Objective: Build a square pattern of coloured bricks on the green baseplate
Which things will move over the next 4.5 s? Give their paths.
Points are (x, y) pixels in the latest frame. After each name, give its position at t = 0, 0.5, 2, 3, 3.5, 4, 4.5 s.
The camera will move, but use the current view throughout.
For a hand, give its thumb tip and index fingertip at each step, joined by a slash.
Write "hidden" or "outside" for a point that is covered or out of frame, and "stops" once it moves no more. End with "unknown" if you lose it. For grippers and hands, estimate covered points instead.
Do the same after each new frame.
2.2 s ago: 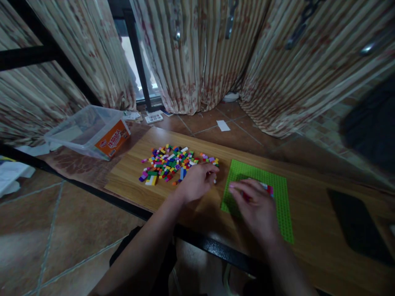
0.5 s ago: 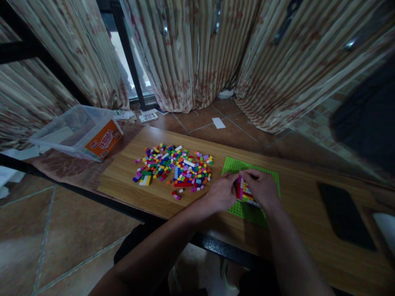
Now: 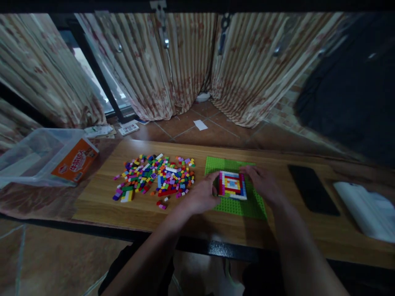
small pink brick: hidden hidden hidden (184, 190) (198, 183) (214, 179) (240, 188)
left hand: (219, 200)/(222, 173) (225, 198)/(219, 171) (138, 164)/(135, 158) (187, 182)/(182, 193) (194, 179)/(195, 186) (200, 181)/(200, 179) (199, 180)/(201, 179)
right hand: (247, 166)/(239, 171) (243, 168)/(236, 174) (174, 204)/(172, 204) (185, 188)/(182, 187) (202, 184)/(199, 182) (219, 179)/(217, 176) (241, 190)/(240, 189)

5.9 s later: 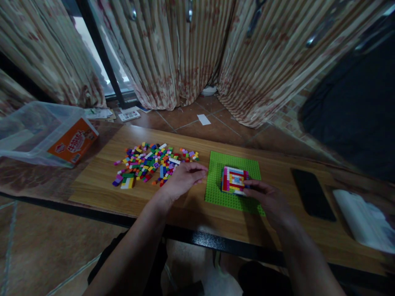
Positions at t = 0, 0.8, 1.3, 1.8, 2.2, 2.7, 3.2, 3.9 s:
left hand: (208, 174)/(209, 173) (222, 185)/(227, 178) (231, 193)/(238, 175) (221, 187)/(225, 176) (223, 188)/(227, 181) (223, 189)/(227, 182) (223, 188)/(227, 182) (223, 193)/(228, 174)
right hand: (243, 188)/(244, 183) (241, 187)/(243, 182) (235, 191)/(229, 189) (248, 190)/(248, 188) (243, 190)/(245, 189) (245, 188)/(248, 187) (244, 188)/(246, 188) (252, 174)/(247, 176)

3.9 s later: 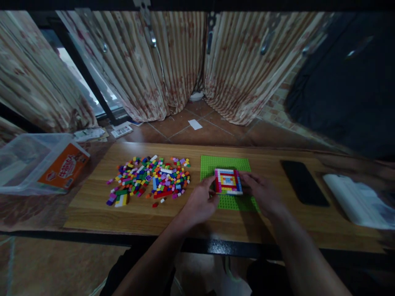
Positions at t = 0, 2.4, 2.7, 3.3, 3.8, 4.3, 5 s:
left hand: (217, 196)/(219, 177) (193, 218)/(194, 220) (192, 217)/(196, 218) (191, 215)/(192, 218) (155, 217)/(161, 216) (106, 204)/(97, 195) (138, 184)/(134, 175)

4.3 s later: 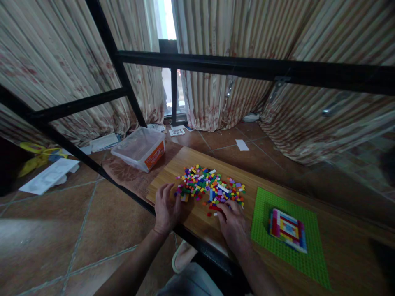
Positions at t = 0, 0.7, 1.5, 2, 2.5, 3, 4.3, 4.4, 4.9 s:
long white brick: (223, 188) (223, 188) (226, 186) (232, 189) (257, 208) (312, 236) (307, 218) (307, 222) (291, 229)
pile of loose coloured bricks: (209, 187) (215, 187) (215, 191) (220, 192) stops
left hand: (179, 194)/(176, 184) (203, 188)/(199, 179) (198, 162)/(196, 157) (209, 173)/(213, 171) (219, 164)/(219, 161) (231, 174)/(229, 176) (280, 204)/(284, 204) (277, 201)/(281, 201) (270, 219)/(276, 217)
right hand: (220, 211)/(217, 207) (226, 210)/(224, 208) (232, 188)/(232, 188) (238, 194)/(235, 194) (264, 216)/(259, 212) (324, 248)/(317, 244) (321, 227)/(312, 227) (321, 233)/(314, 231) (303, 241)/(299, 238)

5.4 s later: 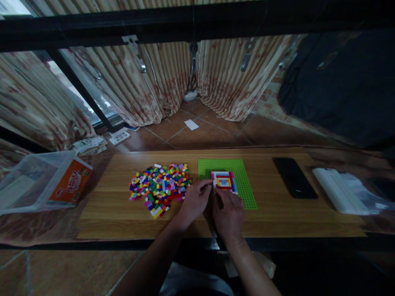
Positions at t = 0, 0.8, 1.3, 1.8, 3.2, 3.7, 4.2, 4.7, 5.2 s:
green baseplate with square brick pattern: (225, 183) (225, 183) (225, 183) (225, 183) (240, 200) (232, 196) (228, 194) stops
long white brick: (215, 184) (214, 186) (216, 187) (217, 186) (209, 206) stops
long red brick: (175, 197) (175, 197) (175, 197) (175, 197) (175, 197) (175, 197) (181, 195) (187, 193) (193, 191)
left hand: (209, 186)/(215, 182) (214, 183)/(217, 179) (215, 183)/(216, 180) (215, 184)/(216, 181) (215, 182)/(221, 176) (170, 202)/(174, 196) (171, 200)/(174, 200) (171, 199)/(172, 198) (192, 192)/(194, 187)
right hand: (216, 195)/(215, 189) (218, 196)/(214, 190) (222, 195)/(216, 190) (222, 197)/(215, 189) (240, 206)/(250, 192) (228, 201)/(245, 190) (231, 205)/(237, 194) (233, 206)/(237, 194) (240, 193)/(242, 186)

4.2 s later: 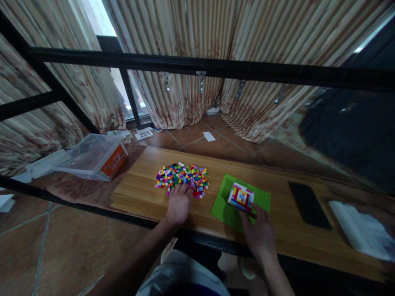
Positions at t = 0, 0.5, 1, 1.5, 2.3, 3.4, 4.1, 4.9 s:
long red brick: (200, 192) (206, 191) (212, 190) (234, 188) (235, 187) (236, 187) (239, 189) (239, 189)
left hand: (190, 194)/(192, 195) (190, 193)/(191, 193) (211, 192)/(213, 187) (231, 189)/(233, 189) (236, 191)/(237, 192) (232, 193)/(238, 189) (234, 196)/(236, 189) (174, 192)/(172, 185)
right hand: (244, 211)/(251, 204) (246, 213)/(250, 204) (256, 202)/(257, 197) (250, 189)/(247, 184) (235, 182)/(232, 182) (241, 181)/(236, 182) (254, 190)/(248, 189) (257, 203)/(257, 198)

